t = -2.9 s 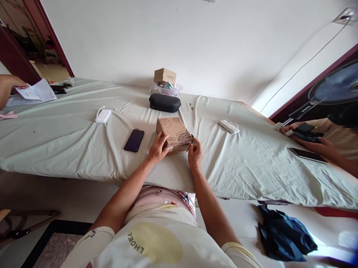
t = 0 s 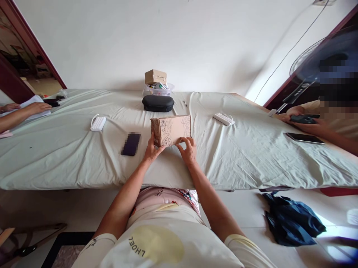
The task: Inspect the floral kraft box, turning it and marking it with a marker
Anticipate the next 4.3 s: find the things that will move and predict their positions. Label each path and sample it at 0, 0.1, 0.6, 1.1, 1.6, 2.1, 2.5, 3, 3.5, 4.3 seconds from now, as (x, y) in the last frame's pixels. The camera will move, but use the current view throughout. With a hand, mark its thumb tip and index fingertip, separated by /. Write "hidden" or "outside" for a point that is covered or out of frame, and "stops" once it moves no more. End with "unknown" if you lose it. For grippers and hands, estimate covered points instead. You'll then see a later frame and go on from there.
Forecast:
floral kraft box: (171, 130) (171, 130) (169, 130) (168, 134) (163, 133) (171, 131) (169, 130) (169, 130) (169, 132) (169, 136)
left hand: (164, 146)/(154, 132) (163, 144)/(154, 132) (150, 137)/(153, 135) (150, 137)/(152, 136) (145, 135)/(149, 138) (154, 139)/(152, 134) (152, 139)/(150, 136) (151, 143)/(150, 137) (151, 143)/(151, 138) (154, 140)/(151, 133)
right hand: (177, 143)/(179, 138) (179, 142)/(183, 137) (184, 141)/(185, 136) (186, 140)/(187, 135) (181, 141)/(180, 138) (189, 140)/(190, 136) (186, 141)/(188, 136) (182, 145)/(183, 139) (181, 145)/(183, 140) (185, 143)/(186, 138)

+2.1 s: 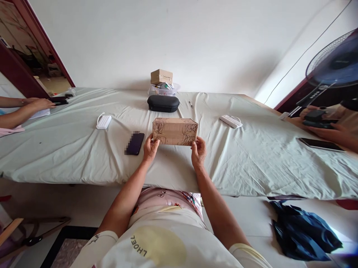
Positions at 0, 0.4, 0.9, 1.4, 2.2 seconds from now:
right hand: (193, 142)/(195, 137) (191, 143)/(193, 138) (186, 147)/(187, 141) (186, 146)/(188, 142) (189, 145)/(190, 140)

